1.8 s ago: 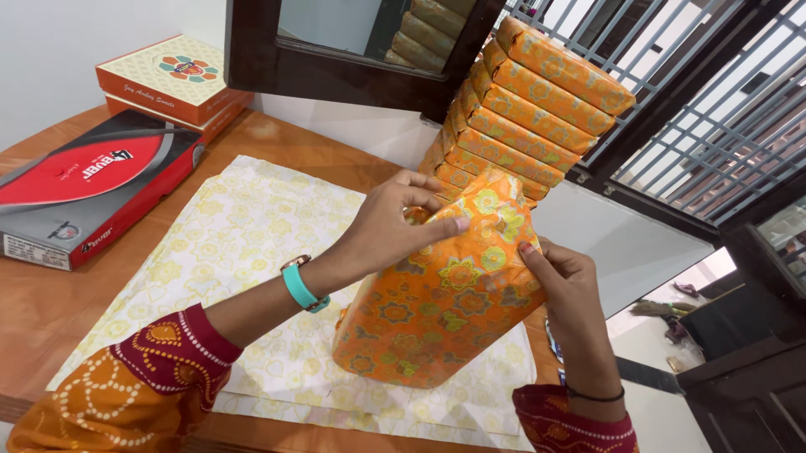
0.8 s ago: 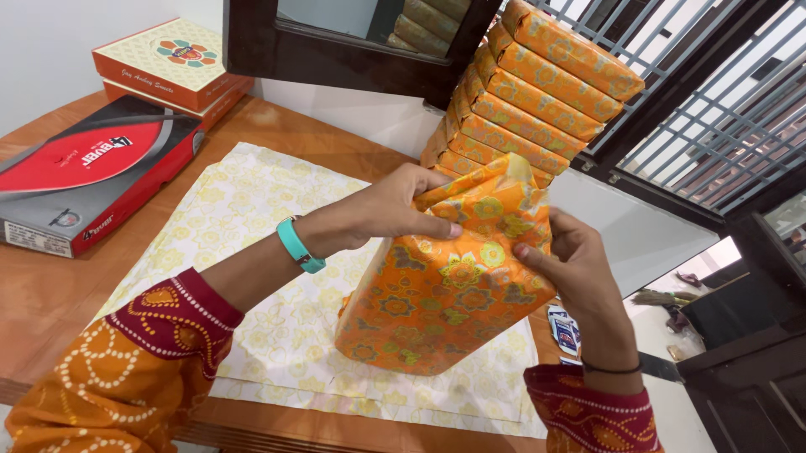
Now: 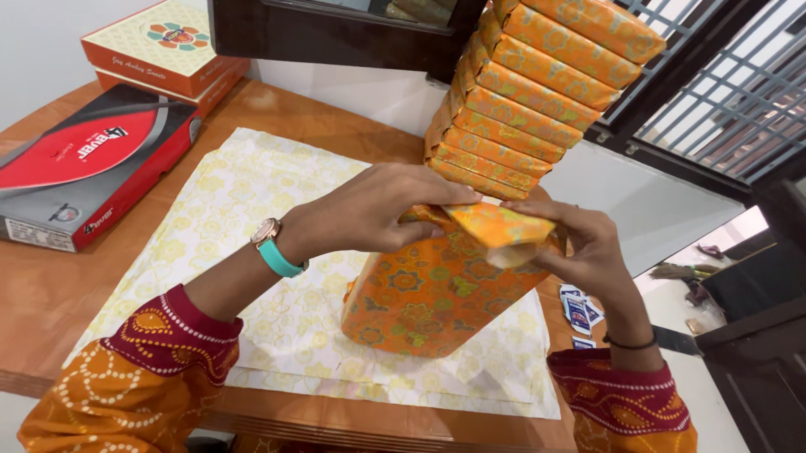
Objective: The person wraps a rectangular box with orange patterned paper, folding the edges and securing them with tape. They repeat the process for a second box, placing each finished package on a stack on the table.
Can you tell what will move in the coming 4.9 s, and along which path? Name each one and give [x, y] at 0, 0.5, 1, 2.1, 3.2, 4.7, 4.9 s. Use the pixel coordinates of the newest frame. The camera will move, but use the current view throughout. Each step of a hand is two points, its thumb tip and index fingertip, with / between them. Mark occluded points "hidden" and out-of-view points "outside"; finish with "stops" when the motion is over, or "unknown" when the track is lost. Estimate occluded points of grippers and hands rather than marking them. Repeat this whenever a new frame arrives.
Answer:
box wrapped in orange floral paper: [441, 279] [437, 288] [443, 284] [422, 269] [363, 290] [379, 300] [379, 301]
left hand: [437, 234]/[476, 197] [425, 227]/[481, 227] [428, 232]/[467, 238] [409, 209]/[392, 194] [563, 378]/[597, 367] [436, 313]/[462, 312] [437, 323]/[462, 328]
right hand: [531, 247]/[520, 209] [520, 248]/[510, 237] [503, 273]/[498, 256] [521, 273]/[541, 251] [444, 325]/[452, 289] [472, 337]/[477, 299] [475, 338]/[479, 299]

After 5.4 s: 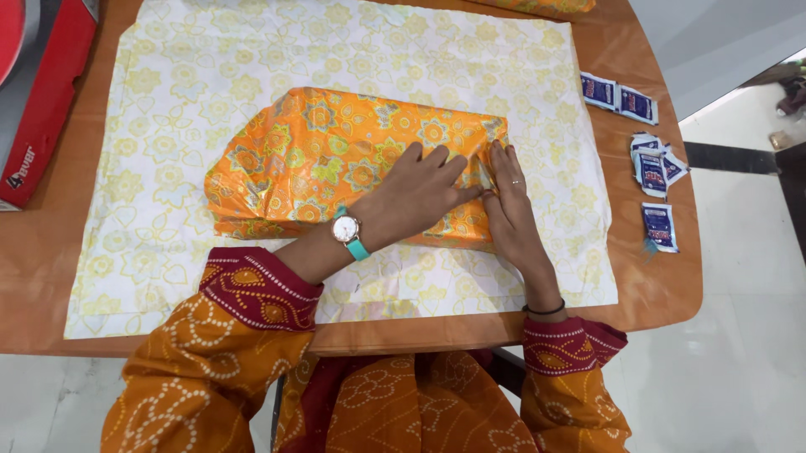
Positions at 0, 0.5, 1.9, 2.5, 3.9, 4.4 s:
box wrapped in orange floral paper: [371, 161] [373, 165] [363, 169] [364, 169] [370, 162] [322, 173]
left hand: [452, 192]/[475, 180] [450, 185]/[475, 176] [457, 189]/[455, 177] [460, 210]/[459, 202] [443, 270]/[454, 242] [309, 267]/[302, 233]
right hand: [490, 197]/[494, 148] [488, 203]/[493, 151] [486, 194]/[517, 142] [489, 195]/[515, 144] [483, 202]/[484, 144] [373, 198]/[361, 138]

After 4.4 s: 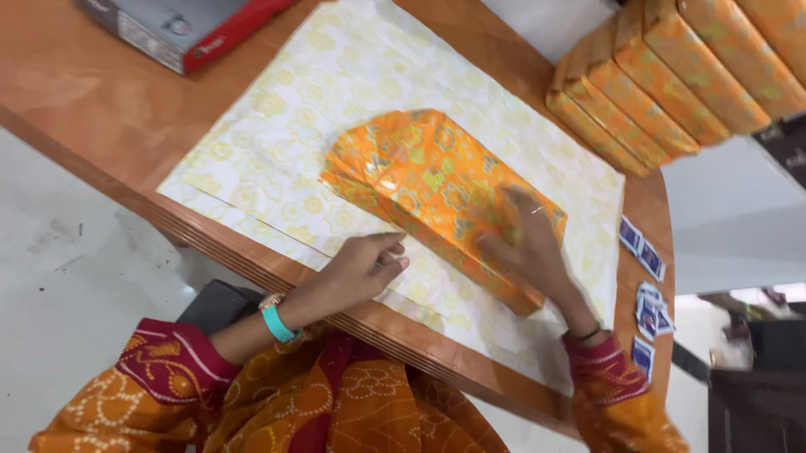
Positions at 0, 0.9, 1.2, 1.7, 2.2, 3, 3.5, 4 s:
box wrapped in orange floral paper: [451, 199] [459, 194] [470, 184] [600, 129] [667, 155] [653, 160] [653, 168] [633, 153]
left hand: [408, 262]/[407, 233] [402, 270]/[408, 251] [403, 274]/[411, 251] [470, 167]/[454, 109] [591, 163]/[618, 60] [758, 32]/outside [781, 14]/outside unknown
right hand: [480, 238]/[498, 191] [433, 241]/[451, 194] [453, 224]/[473, 181] [674, 149]/[749, 102] [717, 215]/[732, 174] [693, 219]/[682, 196] [701, 228]/[710, 198] [711, 213]/[741, 183]

